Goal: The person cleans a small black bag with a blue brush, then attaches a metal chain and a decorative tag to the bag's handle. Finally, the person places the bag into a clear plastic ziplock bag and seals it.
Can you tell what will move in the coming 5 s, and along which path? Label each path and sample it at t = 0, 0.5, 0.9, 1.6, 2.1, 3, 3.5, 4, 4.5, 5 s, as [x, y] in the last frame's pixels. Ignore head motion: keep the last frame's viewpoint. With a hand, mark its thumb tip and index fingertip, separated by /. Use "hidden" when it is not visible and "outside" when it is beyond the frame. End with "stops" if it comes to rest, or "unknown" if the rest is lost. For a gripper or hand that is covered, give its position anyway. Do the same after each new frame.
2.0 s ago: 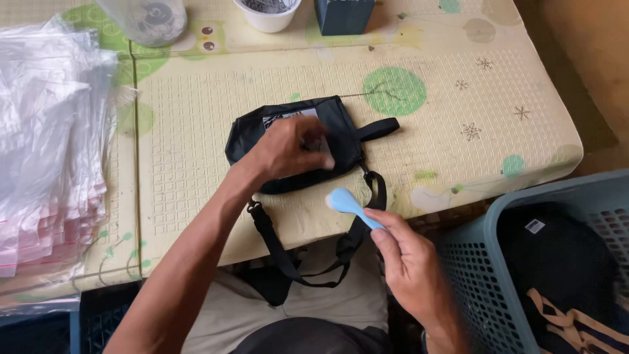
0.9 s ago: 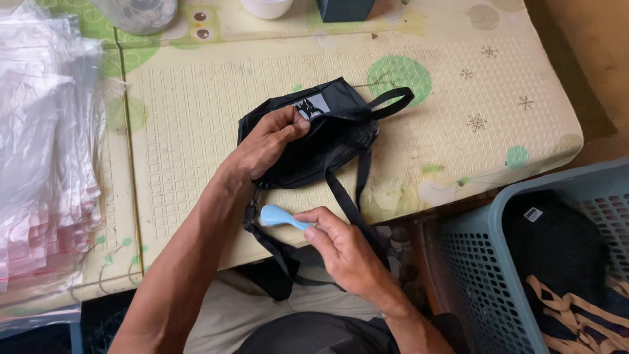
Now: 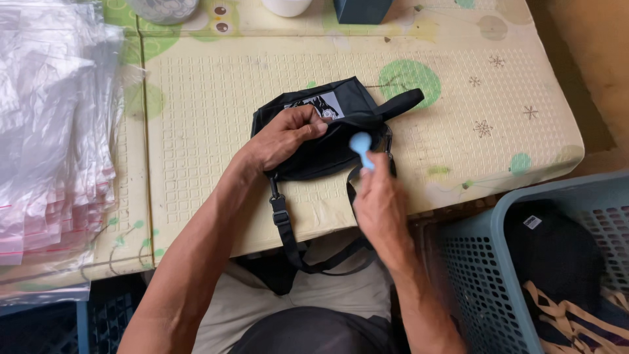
small light blue brush: [366, 156] [370, 163] [280, 196] [292, 174] [298, 177] [282, 183] [278, 176] [273, 184] [292, 169] [263, 196]
left hand: [323, 127]/[321, 134] [303, 135]/[273, 119] [280, 209]/[255, 193] [278, 208]/[247, 189] [260, 198]/[254, 192] [251, 194]/[253, 186] [253, 197]/[231, 181] [258, 202]/[233, 191] [252, 195]/[247, 195] [244, 184]/[251, 183]
right hand: [367, 173]/[362, 157] [385, 190]/[377, 169] [292, 207]/[277, 199] [309, 187]/[294, 179] [317, 195]/[307, 180] [302, 195]/[286, 184] [295, 191]/[283, 178] [289, 199]/[276, 187] [308, 194]/[302, 175] [284, 205]/[269, 195]

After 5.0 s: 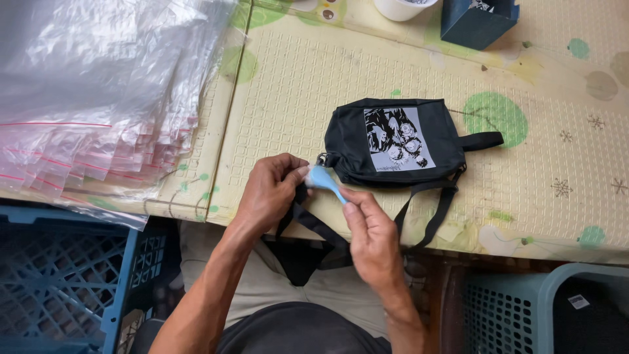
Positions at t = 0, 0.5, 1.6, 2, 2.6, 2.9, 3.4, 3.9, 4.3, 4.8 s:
small light blue brush: [331, 187] [360, 181] [326, 186] [351, 186] [488, 206] [492, 206] [500, 195] [435, 178] [455, 179] [474, 188]
left hand: [312, 170]/[318, 171] [305, 189]/[307, 168] [308, 181]/[299, 161] [305, 176]/[298, 150] [428, 205]/[437, 193] [424, 215]/[419, 203] [418, 177]/[410, 175] [399, 162]/[399, 166] [400, 163]/[399, 164] [415, 182]/[415, 175]
right hand: [349, 202]/[336, 188] [375, 208]/[369, 188] [339, 203]/[328, 192] [359, 202]/[351, 188] [495, 229]/[495, 210] [499, 228]/[499, 209] [508, 224]/[508, 202] [441, 197]/[435, 182] [462, 201]/[457, 183] [481, 218]/[479, 196]

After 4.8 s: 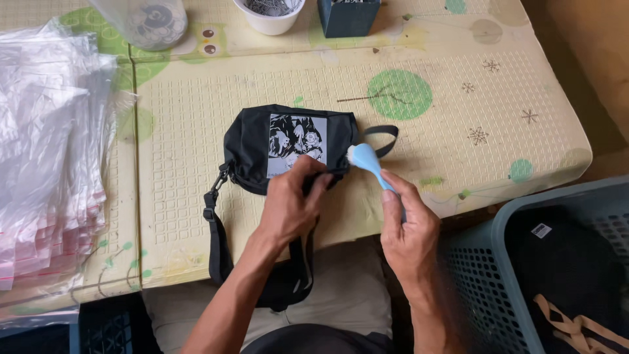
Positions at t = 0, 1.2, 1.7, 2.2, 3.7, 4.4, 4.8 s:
small black bag with printed patch and strap: [290, 148] [298, 157] [298, 154] [301, 156] [299, 152] [303, 156] [306, 159]
small light blue brush: [374, 169] [386, 202] [382, 201] [413, 194] [365, 185] [379, 213] [393, 226]
left hand: [327, 180]/[326, 173] [351, 216]/[350, 213] [345, 206]/[345, 203] [349, 214]/[351, 218] [337, 169]/[335, 171] [365, 236]/[368, 217] [375, 242]/[364, 223]
right hand: [389, 195]/[381, 175] [398, 216]/[390, 202] [393, 220]/[384, 205] [422, 219]/[420, 199] [375, 206]/[367, 191] [389, 233]/[381, 218] [410, 241]/[397, 226]

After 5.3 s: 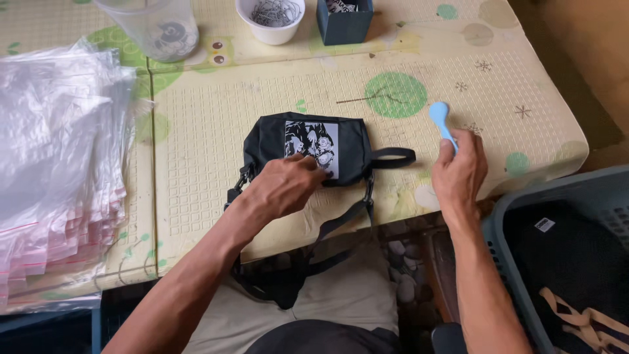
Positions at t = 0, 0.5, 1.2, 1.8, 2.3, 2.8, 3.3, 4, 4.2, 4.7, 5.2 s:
small black bag with printed patch and strap: [308, 150] [289, 138] [285, 138] [283, 135] [284, 138] [285, 138] [274, 143] [277, 141] [277, 140] [274, 138] [271, 137]
small light blue brush: [443, 126] [422, 137] [401, 149] stops
left hand: [316, 186]/[316, 183] [312, 151]/[313, 149] [300, 149]/[302, 150] [301, 152]/[302, 153] [303, 159]/[304, 159] [304, 165]/[304, 163] [290, 174]/[288, 170] [310, 152]/[311, 148] [311, 156]/[310, 151] stops
right hand: [447, 142]/[450, 133] [424, 151]/[424, 146] [266, 198]/[278, 193] [263, 195]/[263, 194] [294, 185]/[297, 184] [310, 169]/[313, 169] [310, 187]/[320, 176] [347, 178]/[358, 167] [308, 171]/[336, 159] [313, 168]/[317, 163] [318, 157]/[316, 160]

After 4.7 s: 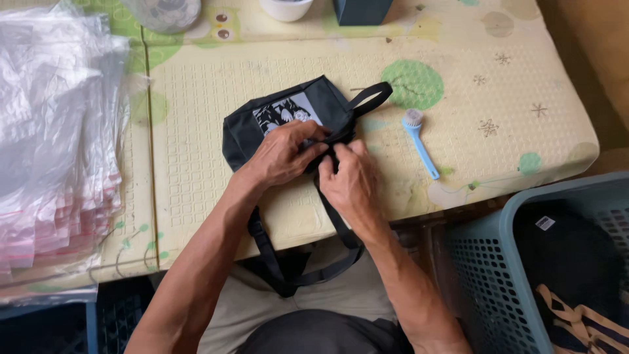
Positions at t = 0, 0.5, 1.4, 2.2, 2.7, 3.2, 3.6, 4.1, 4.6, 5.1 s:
right hand: [327, 160]/[331, 154] [335, 148]/[333, 152] [340, 138]/[367, 100] [343, 146]/[348, 140] [339, 149]/[369, 138] [335, 142]/[346, 137] [289, 206]/[317, 143] [326, 177]/[332, 147] [347, 140]/[349, 143] [342, 155]/[338, 157]

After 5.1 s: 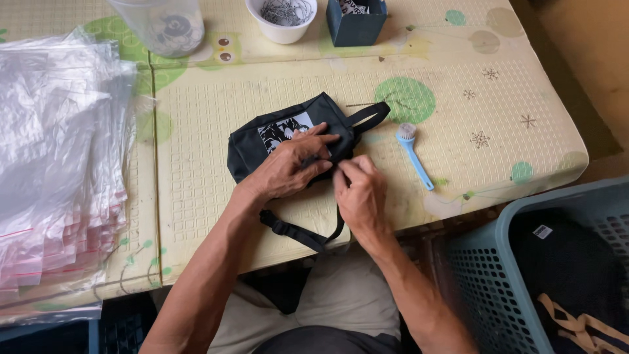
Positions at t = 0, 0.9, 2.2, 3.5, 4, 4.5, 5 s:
left hand: [332, 165]/[329, 162] [328, 158]/[324, 155] [333, 169]/[329, 165] [333, 186]/[332, 163] [331, 174]/[332, 165] [324, 178]/[327, 164] [319, 179]/[320, 164]
right hand: [339, 168]/[336, 171] [317, 200]/[328, 176] [333, 177]/[353, 162] [354, 168]/[355, 168] [348, 161]/[351, 160] [345, 152]/[339, 124] [352, 146]/[348, 135]

